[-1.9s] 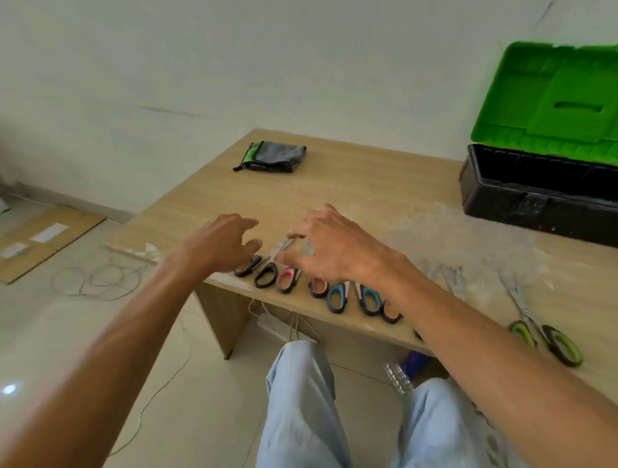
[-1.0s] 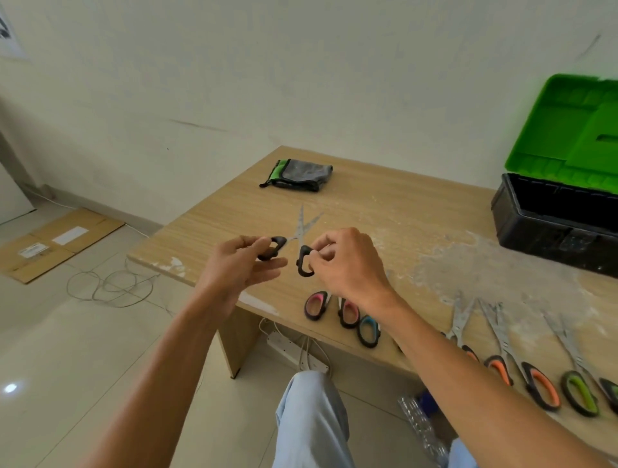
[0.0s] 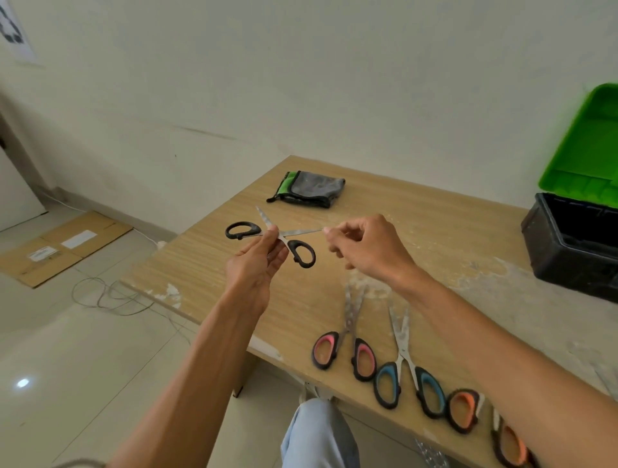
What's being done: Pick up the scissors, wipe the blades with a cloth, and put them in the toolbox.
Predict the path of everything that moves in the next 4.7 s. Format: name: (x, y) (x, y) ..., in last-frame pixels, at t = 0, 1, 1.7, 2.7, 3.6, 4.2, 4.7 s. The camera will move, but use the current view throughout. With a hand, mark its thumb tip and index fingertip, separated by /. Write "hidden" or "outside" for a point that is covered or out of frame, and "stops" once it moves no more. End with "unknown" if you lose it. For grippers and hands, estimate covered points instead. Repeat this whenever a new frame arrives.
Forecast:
black-handled scissors: (276, 235) (313, 215) (471, 258) (508, 265) outside outside outside
grey and green cloth: (309, 188) (349, 198) (539, 293) (596, 359) outside outside outside
left hand: (278, 228)/(281, 233) (312, 213)/(314, 216) (458, 243)/(446, 244) (495, 256)/(484, 261) outside outside outside
right hand: (326, 228)/(328, 242) (363, 182)/(369, 198) (568, 255)/(562, 210) (602, 308)/(590, 299) outside outside outside

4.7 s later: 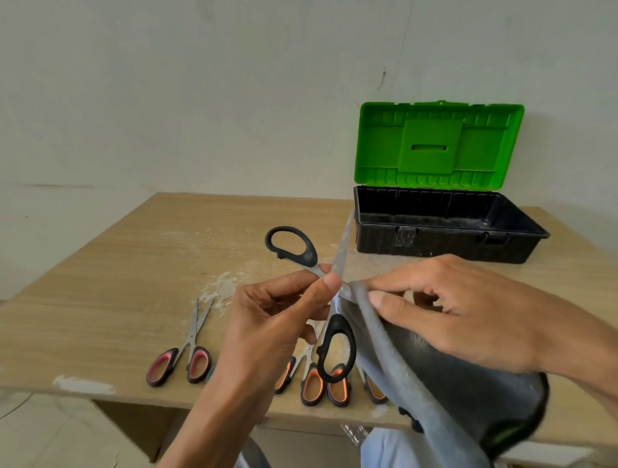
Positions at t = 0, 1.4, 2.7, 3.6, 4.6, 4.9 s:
black-handled scissors: (332, 282) (389, 291) (319, 296) (323, 317) stops
grey and green cloth: (439, 386) (480, 374) (397, 371) (392, 395) (406, 405) (390, 402)
left hand: (338, 285)/(345, 298) (398, 302)/(394, 309) (325, 298)/(336, 301) (332, 327)/(341, 330) stops
right hand: (369, 295)/(338, 306) (410, 294)/(398, 311) (348, 296)/(347, 321) (352, 314)/(343, 329) (361, 326)/(356, 356) (352, 330)/(350, 358)

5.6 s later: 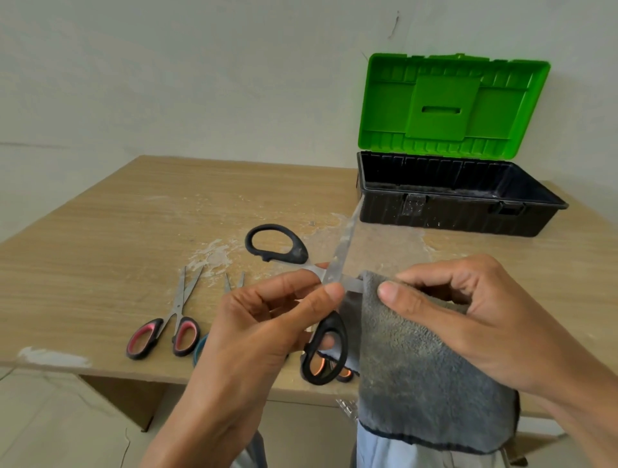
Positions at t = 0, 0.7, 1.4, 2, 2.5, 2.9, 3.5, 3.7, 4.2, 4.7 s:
black-handled scissors: (330, 283) (334, 289) (345, 292) (343, 293) (335, 293) (333, 297) (339, 297) (331, 293) (327, 290) (321, 289)
grey and green cloth: (425, 371) (439, 375) (414, 365) (410, 374) (412, 372) (404, 381) (396, 382) (401, 382) (421, 396) (413, 386)
left hand: (346, 298)/(349, 297) (349, 311)/(349, 311) (362, 308)/(365, 295) (356, 310)/(356, 301) (347, 307)/(354, 298) (346, 310)/(353, 304) (350, 306)/(355, 306) (341, 304)/(350, 303) (338, 299)/(350, 299) (333, 301)/(343, 300)
right hand: (387, 292)/(380, 322) (374, 304)/(372, 330) (368, 303)/(376, 333) (374, 304)/(361, 317) (375, 308)/(361, 320) (366, 313)/(366, 338) (354, 301)/(352, 326) (361, 303)/(350, 324) (371, 302)/(364, 325) (380, 300)/(367, 321)

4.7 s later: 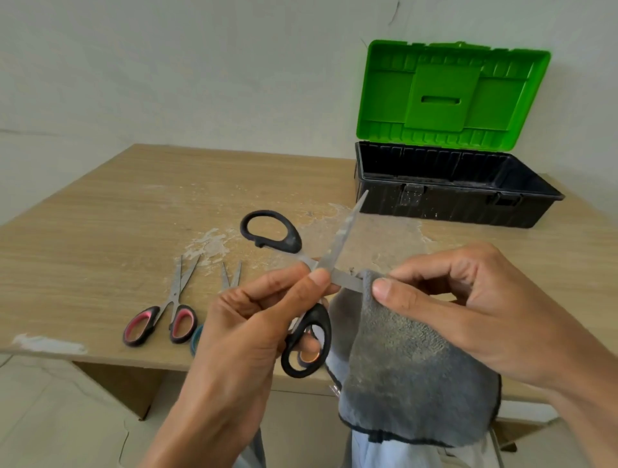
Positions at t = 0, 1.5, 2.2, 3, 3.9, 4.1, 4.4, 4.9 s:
black-handled scissors: (320, 273) (334, 283) (326, 290) (310, 277) (313, 273) (314, 279) (314, 284) (284, 286)
grey and green cloth: (410, 367) (401, 367) (414, 381) (402, 380) (406, 379) (401, 386) (405, 391) (411, 339)
left hand: (331, 284)/(341, 285) (344, 291)/(349, 290) (340, 293)/(342, 300) (318, 275)/(321, 275) (326, 272)/(327, 273) (324, 278)/(328, 282) (322, 283)/(326, 286) (292, 290)/(299, 278)
right hand: (378, 283)/(365, 304) (366, 300)/(355, 315) (373, 306)/(361, 321) (372, 305)/(360, 324) (390, 304)/(374, 321) (377, 312)/(360, 333) (383, 315)/(376, 345) (459, 269)/(417, 272)

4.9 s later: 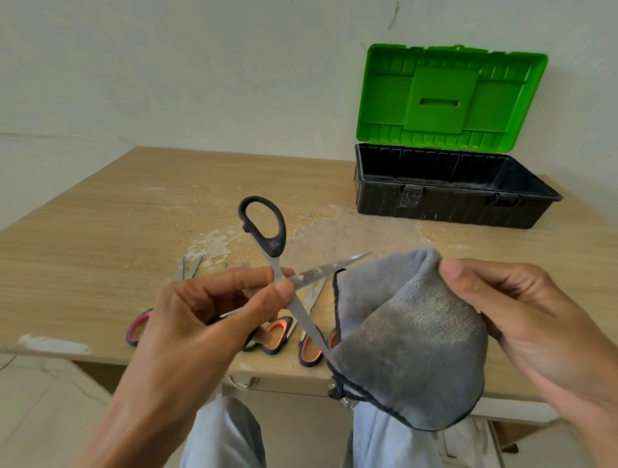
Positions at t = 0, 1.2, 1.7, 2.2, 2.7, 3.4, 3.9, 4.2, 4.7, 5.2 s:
black-handled scissors: (286, 286) (312, 302) (328, 306) (337, 319) (334, 317) (333, 336) (316, 342) (332, 335) (323, 325) (340, 339)
grey and green cloth: (409, 338) (395, 370) (386, 370) (394, 388) (416, 395) (418, 409) (415, 412) (382, 393) (393, 384) (399, 395)
left hand: (293, 289)/(300, 278) (329, 306)/(336, 291) (341, 321)/(337, 309) (344, 321)/(344, 318) (357, 343)/(342, 336) (355, 364)/(335, 361) (334, 370)/(318, 370) (355, 363)/(338, 364) (347, 355)/(322, 353) (350, 361)/(331, 358)
right hand: (456, 268)/(415, 272) (380, 302)/(342, 299) (359, 305)/(354, 335) (358, 315)/(347, 336) (379, 311)/(360, 325) (373, 329)/(367, 355) (367, 339)/(361, 362) (338, 331)/(344, 365) (357, 319)/(343, 338) (349, 330)/(346, 359)

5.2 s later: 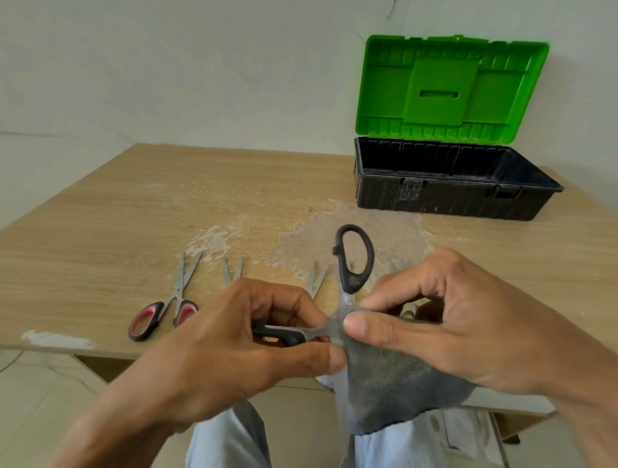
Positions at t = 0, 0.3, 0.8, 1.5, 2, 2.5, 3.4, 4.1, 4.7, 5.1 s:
black-handled scissors: (338, 328) (304, 317) (306, 318) (331, 330) (324, 329) (336, 330) (310, 314) (316, 321) (313, 303) (310, 295)
grey and green cloth: (396, 381) (407, 381) (415, 385) (391, 390) (386, 389) (402, 389) (420, 383) (428, 389) (432, 378) (428, 377)
left hand: (349, 349)/(330, 347) (319, 348)/(303, 346) (325, 351)/(305, 349) (344, 364)/(332, 361) (341, 363)/(325, 361) (349, 366)/(333, 363) (321, 311)/(310, 341) (328, 321)/(329, 312) (327, 317)/(329, 310) (307, 305)/(318, 299)
right hand: (347, 318)/(344, 347) (373, 309)/(361, 327) (380, 311)/(367, 329) (357, 326)/(360, 356) (348, 326)/(346, 349) (366, 321)/(368, 347) (387, 297)/(379, 322) (397, 309)/(386, 324) (417, 290)/(396, 304) (408, 289)/(391, 306)

